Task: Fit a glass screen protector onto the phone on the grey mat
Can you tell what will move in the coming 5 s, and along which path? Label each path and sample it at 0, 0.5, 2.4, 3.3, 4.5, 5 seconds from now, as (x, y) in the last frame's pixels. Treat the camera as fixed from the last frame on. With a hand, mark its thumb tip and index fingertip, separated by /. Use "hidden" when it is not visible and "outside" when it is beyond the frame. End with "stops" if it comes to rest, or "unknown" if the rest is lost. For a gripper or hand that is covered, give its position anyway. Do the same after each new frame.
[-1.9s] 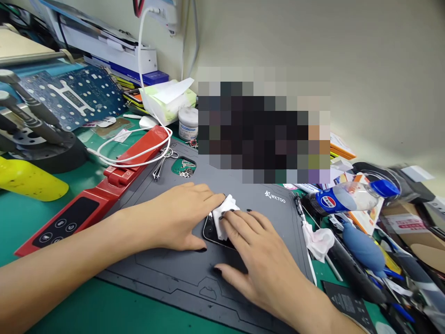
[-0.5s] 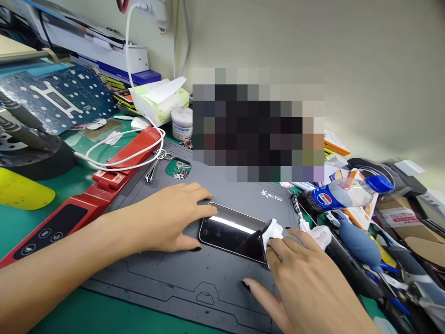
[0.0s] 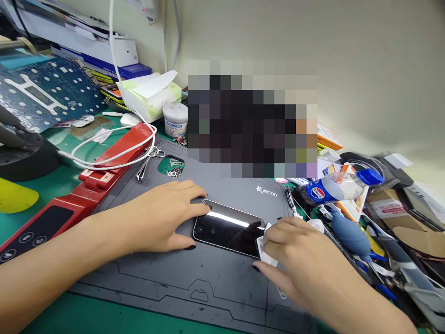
white cleaning wipe: (265, 247) (266, 229) (306, 215) stops
yellow squeeze bottle: (14, 197) (14, 197) (160, 210) (216, 205) (47, 180) (47, 180)
left hand: (189, 236)/(206, 214) (189, 234)/(205, 215) (123, 205)/(151, 187) (177, 197)/(193, 188) unknown
right hand: (260, 257)/(273, 264) (272, 217)/(272, 229) (295, 262)/(294, 265) (284, 271)/(289, 280) unknown

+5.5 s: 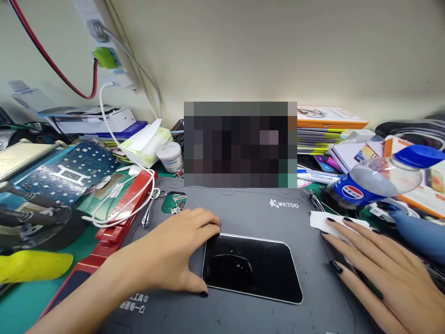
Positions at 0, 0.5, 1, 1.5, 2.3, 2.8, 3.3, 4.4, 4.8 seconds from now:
white cleaning wipe: (327, 224) (305, 217) (224, 265) (216, 268) (207, 245) (206, 249) (206, 247) (205, 267) (216, 257)
left hand: (201, 284)/(219, 237) (196, 284)/(218, 238) (199, 292)/(217, 238) (198, 295)/(216, 239) (196, 291)/(214, 228) (196, 288)/(214, 229) stops
right hand: (338, 272)/(322, 234) (341, 310)/(305, 249) outside/(227, 284) (231, 325)/(227, 278) (232, 311)/(211, 261) (227, 308)/(209, 267) (220, 312)/(210, 262) outside/(216, 282) (221, 313)/(220, 273)

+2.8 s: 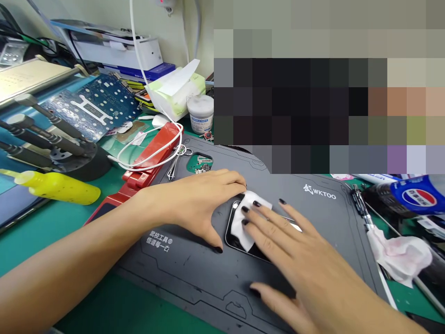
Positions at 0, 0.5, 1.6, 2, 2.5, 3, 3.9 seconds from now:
white cleaning wipe: (247, 218) (247, 216) (245, 235) (258, 229) (292, 251) (322, 250) (371, 248)
left hand: (220, 247)/(245, 200) (223, 247)/(245, 199) (223, 248)/(244, 200) (222, 246)/(244, 201) (223, 242)/(239, 204) (224, 241)/(239, 207) (226, 238)/(244, 209)
right hand: (253, 272)/(237, 233) (246, 273)/(239, 229) (246, 293)/(242, 247) (251, 276)/(249, 241) (300, 294)/(281, 260) unknown

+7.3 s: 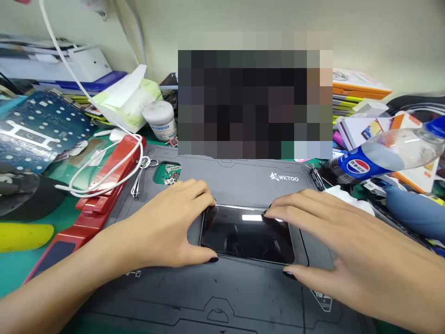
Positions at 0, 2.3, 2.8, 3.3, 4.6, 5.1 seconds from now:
white cleaning wipe: (341, 196) (341, 196) (341, 196) (341, 196) (341, 196) (317, 230)
yellow squeeze bottle: (22, 236) (22, 236) (93, 220) (155, 206) (22, 214) (21, 234)
clear glass screen protector: (249, 233) (247, 173) stops
left hand: (209, 246)/(211, 214) (36, 250)/(55, 243) unknown

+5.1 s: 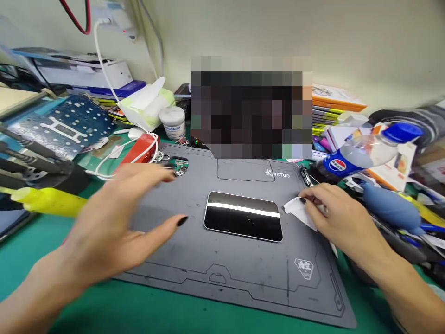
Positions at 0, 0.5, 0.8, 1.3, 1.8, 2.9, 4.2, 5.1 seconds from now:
white cleaning wipe: (299, 210) (260, 226) (262, 211) (221, 210) (237, 212) (217, 220) hidden hidden
left hand: (187, 204)/(193, 177) (212, 172)/(223, 167) (209, 170)/(220, 166) (208, 170)/(220, 166) (206, 167)/(216, 162) (208, 178)/(221, 177) (207, 181)/(221, 178) (205, 184)/(220, 183)
right hand: (308, 197)/(302, 198) (276, 234)/(260, 230) (264, 233)/(244, 223) (226, 240)/(205, 220) (236, 236)/(217, 221) (215, 257)/(212, 220) unknown

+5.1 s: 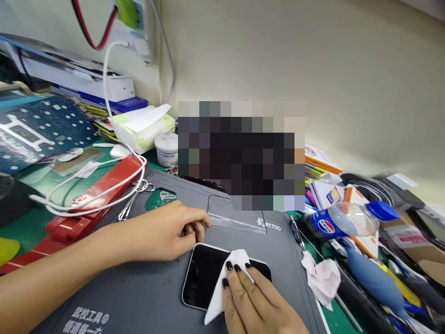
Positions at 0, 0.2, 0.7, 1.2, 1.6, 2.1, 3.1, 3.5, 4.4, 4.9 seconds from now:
white cleaning wipe: hidden (236, 276) (235, 273) (236, 276) (224, 274) (257, 288) (263, 302) (246, 322) outside (252, 329)
left hand: (190, 232)/(209, 233) (191, 233)/(209, 232) (185, 291)/(207, 248) (181, 301)/(199, 253) (178, 287)/(191, 256) (175, 283)/(186, 249) (175, 277)/(193, 248) (176, 279)/(193, 249) (178, 280)/(193, 248) (175, 285)/(195, 246)

